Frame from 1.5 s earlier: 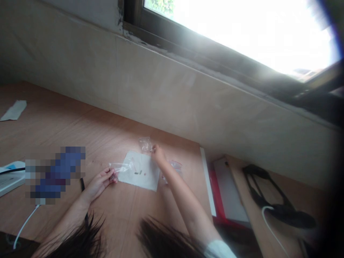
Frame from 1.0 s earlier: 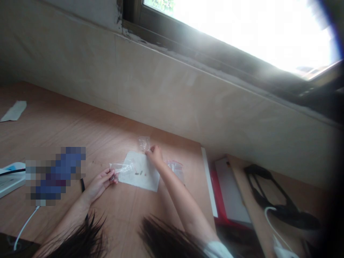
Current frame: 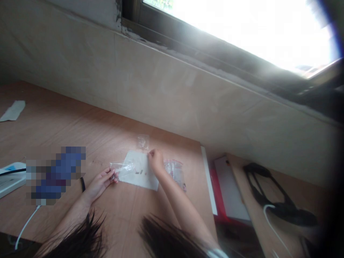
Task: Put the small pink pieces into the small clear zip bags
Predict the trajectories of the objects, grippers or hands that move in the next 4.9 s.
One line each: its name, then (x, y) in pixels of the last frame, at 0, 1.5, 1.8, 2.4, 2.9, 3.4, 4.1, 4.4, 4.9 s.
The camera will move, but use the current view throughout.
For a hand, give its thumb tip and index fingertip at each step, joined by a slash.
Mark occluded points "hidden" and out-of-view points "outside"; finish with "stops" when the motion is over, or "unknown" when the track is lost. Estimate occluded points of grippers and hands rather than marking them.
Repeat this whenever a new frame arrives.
small clear zip bag: (123, 168) (141, 194) (144, 193) (143, 196) (142, 204) (142, 196) (144, 143) stops
left hand: (116, 172)/(115, 173) (144, 181)/(143, 182) (142, 182)/(142, 184) (143, 181)/(140, 184) (146, 184)/(143, 189) (139, 178)/(136, 184) (121, 173)/(124, 172) stops
right hand: (150, 154)/(149, 155) (152, 183)/(151, 183) (154, 180)/(154, 181) (151, 179)/(151, 182) (147, 181)/(146, 184) (150, 176)/(152, 183) (148, 143)/(150, 141) (150, 142)/(153, 140) (180, 185)/(181, 183)

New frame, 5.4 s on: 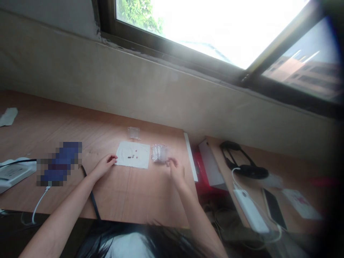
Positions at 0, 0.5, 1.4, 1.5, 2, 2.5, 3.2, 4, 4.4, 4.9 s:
small clear zip bag: (163, 156) (139, 160) (136, 160) (136, 160) (135, 161) (130, 167) (118, 161) (119, 158) (123, 154) (125, 153)
left hand: (118, 159)/(119, 158) (131, 161)/(132, 163) (136, 162)/(136, 167) (135, 162)/(135, 168) (133, 158)/(131, 161) (125, 160)/(128, 166) (113, 159)/(111, 164) (114, 155)/(111, 162) (119, 149)/(115, 156) (122, 148)/(118, 155)
right hand: (170, 161)/(167, 159) (145, 166)/(142, 162) (137, 159)/(137, 165) (137, 160)/(137, 166) (138, 159)/(137, 159) (136, 164)/(134, 161) (126, 163)/(127, 163) (129, 161)/(129, 164) stops

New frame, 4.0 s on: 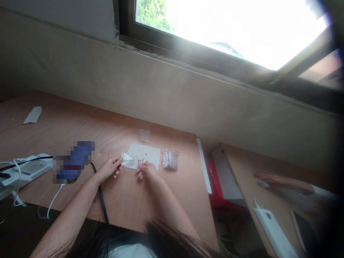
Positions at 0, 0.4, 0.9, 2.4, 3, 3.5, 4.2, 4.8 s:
small clear zip bag: (130, 161) (135, 157) (137, 157) (149, 163) (149, 155) (149, 156) (148, 155) (146, 132)
left hand: (124, 158)/(122, 165) (130, 153)/(126, 160) (133, 152)/(129, 159) (145, 153)/(144, 156) (145, 149)/(144, 153) (147, 150)/(146, 157) (143, 149)/(140, 154) (130, 154)/(131, 157)
right hand: (139, 165)/(139, 168) (139, 165)/(140, 169) (140, 164)/(140, 168) (155, 154)/(153, 159) (152, 150)/(152, 154) (148, 151)/(150, 155) (151, 150)/(153, 156) (150, 136)/(151, 135)

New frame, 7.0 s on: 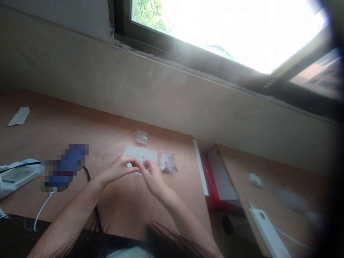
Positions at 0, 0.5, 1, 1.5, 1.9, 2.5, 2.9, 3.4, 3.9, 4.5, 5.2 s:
small clear zip bag: (140, 166) (141, 166) (140, 166) (139, 168) (139, 170) (130, 169) (124, 166) (127, 165) (129, 163) (130, 162) (133, 163)
left hand: (140, 168)/(140, 169) (140, 170)/(141, 171) (140, 164)/(139, 170) (139, 165)/(138, 172) (138, 163)/(133, 169) (123, 164)/(126, 168) (118, 161)/(118, 166) (119, 165)/(117, 168) (122, 160)/(120, 168) (127, 160)/(123, 165) (131, 159)/(126, 164)
right hand: (141, 164)/(142, 171) (142, 166)/(143, 172) (142, 162)/(140, 170) (144, 167)/(142, 173) (139, 167)/(139, 168) (134, 169)/(134, 163) (132, 165)/(134, 167) (134, 167)/(136, 167) (136, 166)/(136, 168) stops

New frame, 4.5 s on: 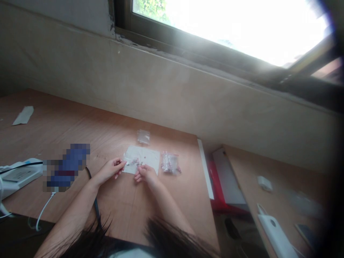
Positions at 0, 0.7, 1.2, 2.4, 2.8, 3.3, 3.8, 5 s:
small clear zip bag: (132, 163) (135, 164) (137, 164) (136, 165) (138, 169) (144, 178) (143, 180) (148, 187)
left hand: (128, 162)/(124, 167) (132, 160)/(127, 165) (136, 159)/(134, 160) (133, 160)/(134, 157) (133, 170)/(135, 167) (141, 167)/(142, 168) (140, 169)/(136, 173) (147, 170)/(146, 176)
right hand: (138, 167)/(139, 169) (139, 166)/(140, 169) (140, 167)/(141, 169) (142, 166)/(140, 168) (145, 166)/(146, 167) (153, 167)/(152, 163) (151, 170)/(152, 171) (147, 173)/(145, 176)

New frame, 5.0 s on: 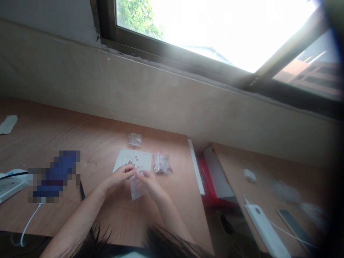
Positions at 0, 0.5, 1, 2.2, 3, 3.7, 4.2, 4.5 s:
small clear zip bag: (138, 186) (131, 180) (137, 148) (133, 140) stops
small clear zip bag: (162, 163) (162, 163) (162, 163) (158, 165) (136, 176) (133, 173) (131, 177) (129, 179)
left hand: (138, 170)/(137, 176) (129, 168)/(128, 174) (117, 166)/(118, 170) (118, 171)/(118, 174) (130, 179)/(129, 179) (136, 178)/(135, 178) (133, 176)/(135, 182) (130, 172)/(128, 179)
right hand: (138, 174)/(136, 176) (135, 178)/(136, 181) (137, 156)/(138, 156) (163, 166)/(164, 168) (145, 173)/(144, 169) (137, 172)/(138, 177) (135, 171)/(135, 178) (136, 173)/(136, 181)

